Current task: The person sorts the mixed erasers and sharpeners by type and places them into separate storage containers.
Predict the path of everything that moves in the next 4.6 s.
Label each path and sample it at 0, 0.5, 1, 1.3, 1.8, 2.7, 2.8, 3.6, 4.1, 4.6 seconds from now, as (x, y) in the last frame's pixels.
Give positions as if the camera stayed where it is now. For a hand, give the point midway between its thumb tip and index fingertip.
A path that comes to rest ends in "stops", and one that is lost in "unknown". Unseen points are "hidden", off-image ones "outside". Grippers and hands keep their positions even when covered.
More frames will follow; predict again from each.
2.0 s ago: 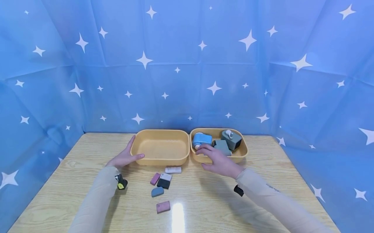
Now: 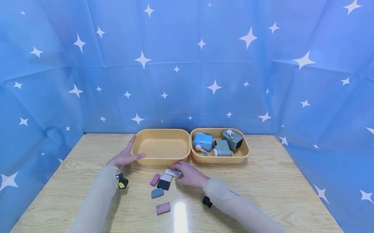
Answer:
long white eraser: (173, 173) (173, 174) (173, 174) (174, 173) (173, 172) (174, 169) (174, 168) (176, 163) (174, 158) (176, 152)
right hand: (177, 175) (177, 175) (178, 176) (179, 175) (178, 174) (179, 170) (179, 169) (180, 164) (178, 159) (181, 153)

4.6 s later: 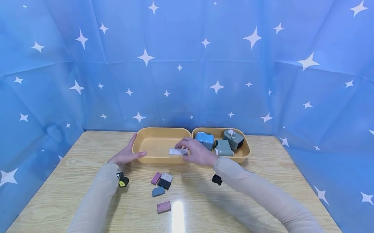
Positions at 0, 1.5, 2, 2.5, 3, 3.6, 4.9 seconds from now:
long white eraser: (178, 151) (172, 140) (169, 140) (166, 139) (166, 151) stops
right hand: (183, 153) (177, 141) (174, 140) (172, 140) (171, 138) (174, 143) (171, 154)

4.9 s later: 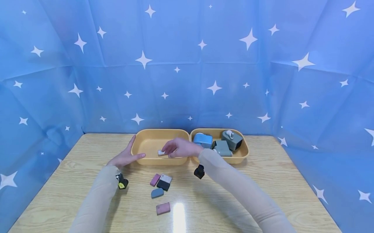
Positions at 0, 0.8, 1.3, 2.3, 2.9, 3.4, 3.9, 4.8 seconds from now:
right hand: (170, 155) (167, 169) (167, 177) (169, 180) stops

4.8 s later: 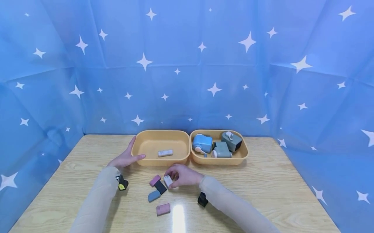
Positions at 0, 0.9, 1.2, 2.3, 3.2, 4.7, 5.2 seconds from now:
short white eraser: (168, 181) (170, 177) (171, 175) (172, 164) (174, 153) (181, 155) (181, 155)
right hand: (171, 183) (173, 180) (173, 178) (175, 166) (177, 154) (181, 143) (183, 152)

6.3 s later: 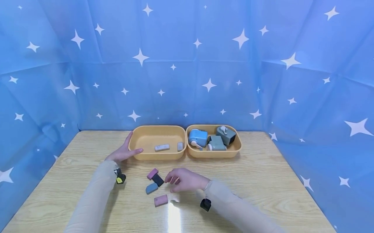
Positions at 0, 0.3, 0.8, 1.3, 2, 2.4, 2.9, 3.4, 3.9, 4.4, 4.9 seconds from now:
wide pink eraser: (161, 201) (161, 201) (160, 201) (161, 200) (163, 197) (168, 192) (173, 184) (179, 181) (182, 177) (185, 171) (187, 165)
right hand: (173, 187) (169, 195) (166, 201) (166, 202) (167, 197) (173, 192) (178, 184) (185, 181) (188, 176) (189, 171) (190, 166)

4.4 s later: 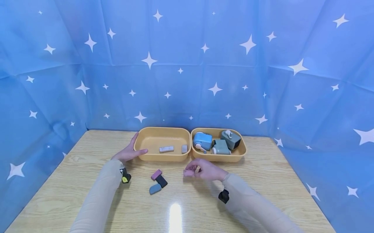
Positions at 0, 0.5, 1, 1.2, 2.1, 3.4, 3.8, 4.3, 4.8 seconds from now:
wide pink eraser: (189, 173) (191, 167) (190, 164) (190, 164) (187, 156) (181, 146) (180, 141) (177, 140) (175, 142)
right hand: (193, 173) (194, 168) (194, 165) (192, 164) (191, 156) (187, 146) (185, 142) (182, 141) (180, 141)

